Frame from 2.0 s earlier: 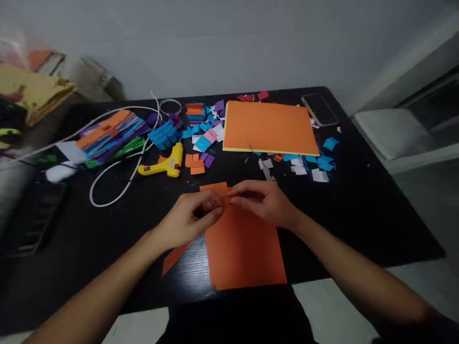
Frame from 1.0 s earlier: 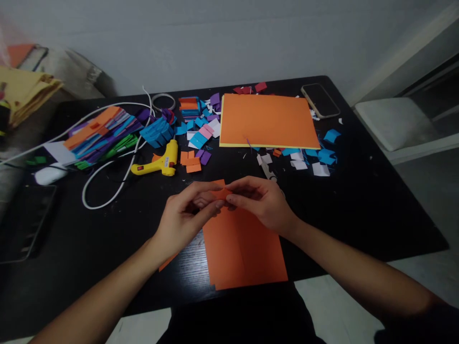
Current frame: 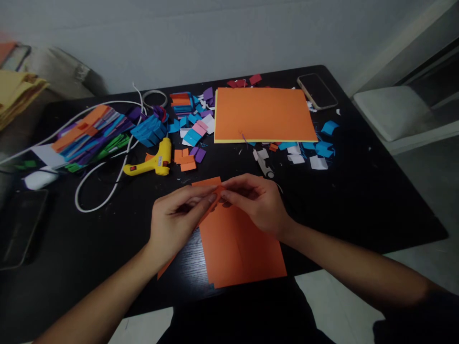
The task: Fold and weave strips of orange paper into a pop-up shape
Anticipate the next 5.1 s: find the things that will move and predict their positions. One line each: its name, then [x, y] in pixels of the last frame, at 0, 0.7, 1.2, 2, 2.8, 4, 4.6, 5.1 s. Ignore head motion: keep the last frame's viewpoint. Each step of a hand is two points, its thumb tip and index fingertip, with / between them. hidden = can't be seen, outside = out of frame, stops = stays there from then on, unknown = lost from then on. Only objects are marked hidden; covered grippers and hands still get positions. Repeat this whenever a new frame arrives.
orange paper strip: [195, 227] [197, 243] [215, 249] [228, 252] [230, 259] [250, 255] [233, 232] [213, 213]
left hand: [215, 198]/[217, 189] [216, 198]/[214, 190] [218, 200]/[217, 202] [218, 202]/[216, 207] [217, 200]/[215, 204] [211, 212]/[212, 209] [208, 206]/[211, 206] [197, 209]/[202, 206]
right hand: [221, 195]/[222, 187] [221, 195]/[220, 190] [221, 198]/[216, 193] [220, 197]/[223, 201] [218, 199]/[220, 204] [215, 214]/[216, 223] [214, 218]/[217, 218] [215, 220]/[217, 220]

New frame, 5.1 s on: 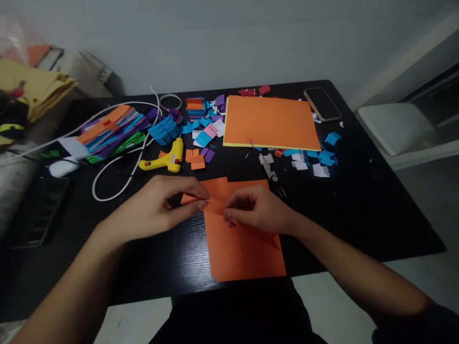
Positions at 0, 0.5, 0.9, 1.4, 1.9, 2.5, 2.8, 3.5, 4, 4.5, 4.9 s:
orange paper strip: [221, 208] [203, 238] [197, 236] [191, 238] [198, 248] [202, 241] [199, 241] [194, 241] stops
left hand: [207, 203]/[210, 201] [191, 234]/[194, 239] [192, 241]/[196, 236] [191, 244]/[193, 247] [227, 209]/[228, 213] [223, 202]/[223, 211] [221, 203]/[221, 213] [223, 207]/[219, 216] [223, 208]/[220, 214] [222, 210]/[219, 215] [222, 211]/[219, 217]
right hand: [222, 215]/[224, 216] [216, 248]/[214, 242] [198, 245]/[205, 241] [202, 233]/[205, 222] [223, 204]/[226, 197] [226, 208]/[225, 200] [225, 211]/[224, 201] [225, 215]/[224, 206] [227, 216]/[224, 208] [226, 218]/[224, 210] [229, 219]/[225, 213]

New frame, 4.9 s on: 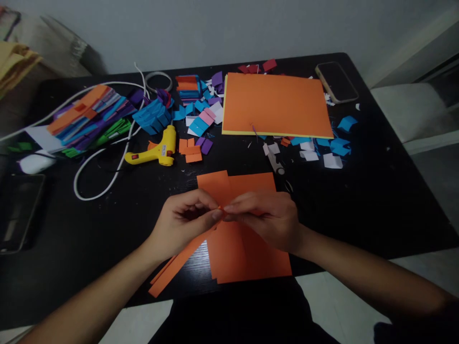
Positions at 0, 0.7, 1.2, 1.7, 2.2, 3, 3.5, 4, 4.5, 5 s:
orange paper strip: [188, 250] [187, 253] [187, 257] [189, 257] [193, 256] [192, 247] [214, 206] [216, 206] stops
right hand: [229, 221]/[225, 215] [227, 221]/[222, 215] [227, 221]/[222, 216] [223, 218]/[225, 220] [224, 217]/[227, 219] [227, 205]/[227, 206] [229, 196]/[232, 198] [224, 200]/[227, 200] [224, 203]/[224, 202] [225, 206]/[226, 206]

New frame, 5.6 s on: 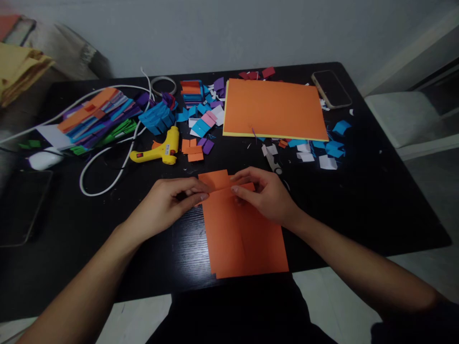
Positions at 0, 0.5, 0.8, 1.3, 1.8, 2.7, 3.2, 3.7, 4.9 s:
orange paper strip: [217, 194] [216, 192] [216, 192] [216, 192] [214, 194] [207, 196] stops
left hand: [209, 196]/[211, 196] [203, 194]/[212, 195] [204, 193]/[212, 192] [206, 200]/[212, 200] [201, 207]/[210, 201] [182, 222]/[196, 201] [183, 221]/[196, 201] [190, 219]/[201, 195] [179, 221]/[202, 191]
right hand: [231, 188]/[231, 185] [233, 191]/[225, 195] [231, 195]/[220, 197] [232, 196]/[219, 197] [230, 199]/[221, 198] [227, 209]/[213, 199] [228, 211]/[213, 199] [242, 206]/[231, 193] [234, 210]/[213, 194]

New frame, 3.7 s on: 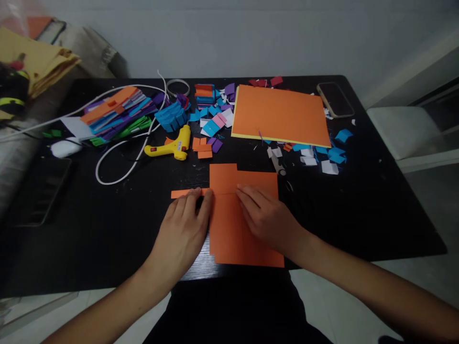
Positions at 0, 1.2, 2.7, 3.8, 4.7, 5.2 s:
left hand: [197, 212]/[208, 191] [186, 213]/[209, 186] [163, 217]/[172, 191] [190, 213]/[183, 194] [186, 211]/[184, 195] [192, 198]/[183, 200]
right hand: [247, 204]/[237, 191] [238, 207]/[219, 191] [264, 204]/[246, 184] [263, 203]/[244, 184] [237, 207]/[234, 191] [254, 191]/[248, 183]

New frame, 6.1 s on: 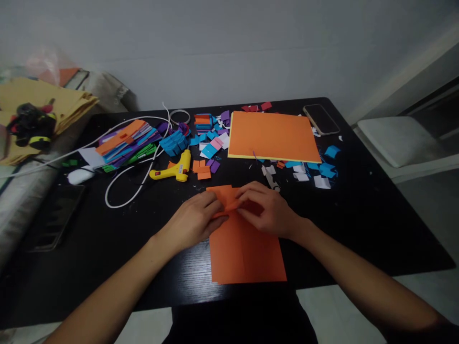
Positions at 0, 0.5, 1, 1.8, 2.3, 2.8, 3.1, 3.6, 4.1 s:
orange paper strip: [223, 209] [211, 231] [231, 209] [243, 192] [247, 200] [251, 204] [251, 200] [252, 215] [249, 234]
left hand: [226, 215]/[219, 217] [231, 213]/[228, 216] [235, 213]/[231, 220] [232, 213]/[229, 221] [230, 213]/[228, 214] [222, 201]/[218, 197] [223, 204]/[219, 200] [223, 205]/[221, 201] [224, 215]/[223, 212]
right hand: [240, 207]/[238, 210] [230, 208]/[230, 204] [244, 187]/[247, 189] [254, 175]/[255, 173] [250, 181]/[245, 182] [249, 184]/[245, 183] [253, 179]/[252, 182] [247, 188]/[246, 186] [236, 212]/[229, 206]

